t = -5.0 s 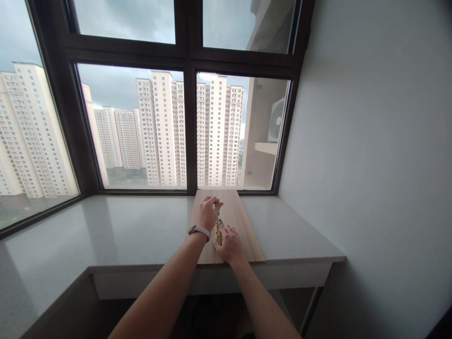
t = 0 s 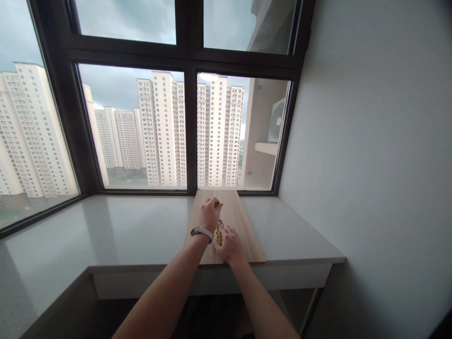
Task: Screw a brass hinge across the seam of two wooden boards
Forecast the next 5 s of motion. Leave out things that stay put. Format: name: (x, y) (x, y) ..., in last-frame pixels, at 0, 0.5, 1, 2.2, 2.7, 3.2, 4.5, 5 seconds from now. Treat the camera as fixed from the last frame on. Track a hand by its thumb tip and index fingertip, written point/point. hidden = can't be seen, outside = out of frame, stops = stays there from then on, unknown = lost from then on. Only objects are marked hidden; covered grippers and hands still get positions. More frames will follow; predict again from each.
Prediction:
yellow and black screwdriver: (218, 209) (217, 209) (218, 208) (244, 226) (242, 219) (241, 216) (245, 217) (237, 217)
left hand: (221, 203)/(220, 204) (220, 204)/(220, 204) (220, 207)/(222, 204) (210, 232)/(212, 229) (218, 234)/(219, 228) (227, 232)/(227, 225) (224, 222)/(227, 223) (222, 225)/(225, 225)
right hand: (215, 239)/(219, 232) (215, 239)/(219, 232) (225, 222)/(226, 216) (244, 222)/(246, 224) (242, 216)/(244, 218) (239, 213)/(241, 215) (247, 213)/(248, 216) (237, 214)/(239, 215)

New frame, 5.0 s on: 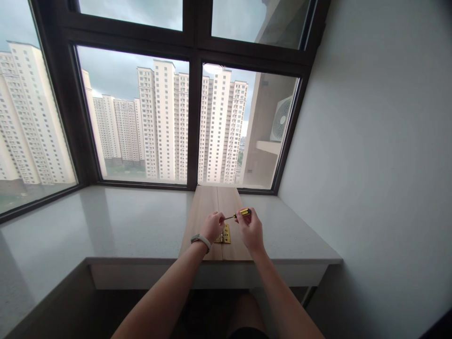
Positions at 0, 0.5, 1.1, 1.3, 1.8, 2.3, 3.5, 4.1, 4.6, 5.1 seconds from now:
yellow and black screwdriver: (238, 215) (230, 216) (233, 209) (234, 210) (248, 211) (262, 217) (235, 210) stops
small screw: (224, 219) hidden hidden hidden (240, 236) (239, 229) hidden hidden (227, 225) (226, 227)
left hand: (222, 222)/(225, 222) (223, 223)/(225, 225) (226, 221)/(229, 221) (226, 221)/(229, 221) (236, 238)/(241, 233) (237, 229)/(239, 230) (226, 224)/(227, 224) (226, 225)/(227, 224) (220, 239)/(216, 222) (223, 244)/(217, 223)
right hand: (239, 212)/(240, 214) (231, 218)/(228, 213) (231, 206)/(232, 203) (233, 207)/(233, 204) (249, 208)/(251, 207) (265, 211)/(267, 214) (236, 206)/(236, 201) (234, 206)/(233, 199) (232, 201)/(229, 199) (231, 203)/(231, 205)

